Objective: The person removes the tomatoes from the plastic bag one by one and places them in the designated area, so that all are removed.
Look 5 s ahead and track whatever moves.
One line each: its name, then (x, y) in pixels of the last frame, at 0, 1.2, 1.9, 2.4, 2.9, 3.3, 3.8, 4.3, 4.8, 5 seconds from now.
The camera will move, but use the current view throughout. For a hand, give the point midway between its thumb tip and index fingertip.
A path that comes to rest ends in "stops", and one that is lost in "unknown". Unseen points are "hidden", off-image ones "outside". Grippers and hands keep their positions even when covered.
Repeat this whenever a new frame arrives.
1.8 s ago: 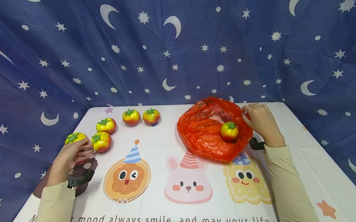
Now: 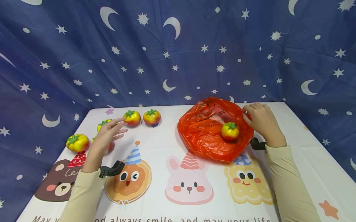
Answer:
left hand: (123, 119) (167, 110) (190, 107) (203, 108) (213, 111) (220, 115) (222, 117) (225, 122) (227, 125) (228, 126)

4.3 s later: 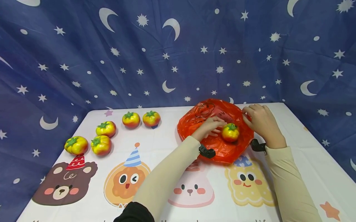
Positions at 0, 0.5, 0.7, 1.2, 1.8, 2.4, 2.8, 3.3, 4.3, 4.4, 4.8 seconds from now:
yellow-red tomato: (230, 133) (230, 133) (231, 133) (231, 134) (229, 134) (224, 132) (223, 130) (221, 129) (213, 127) (212, 127) (207, 125)
left hand: (225, 123) (227, 126) (228, 127) (228, 128) (227, 128) (221, 126) (220, 124) (218, 124) (210, 122) (209, 122) (203, 120)

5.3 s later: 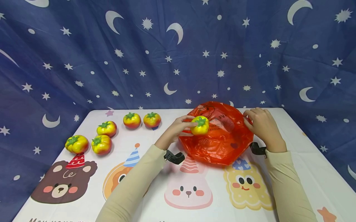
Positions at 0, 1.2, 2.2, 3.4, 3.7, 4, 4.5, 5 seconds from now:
yellow-red tomato: (200, 126) (180, 123) (164, 128) (144, 130) (140, 131) (138, 131) stops
left hand: (196, 121) (175, 119) (158, 124) (138, 127) (133, 128) (131, 128) stops

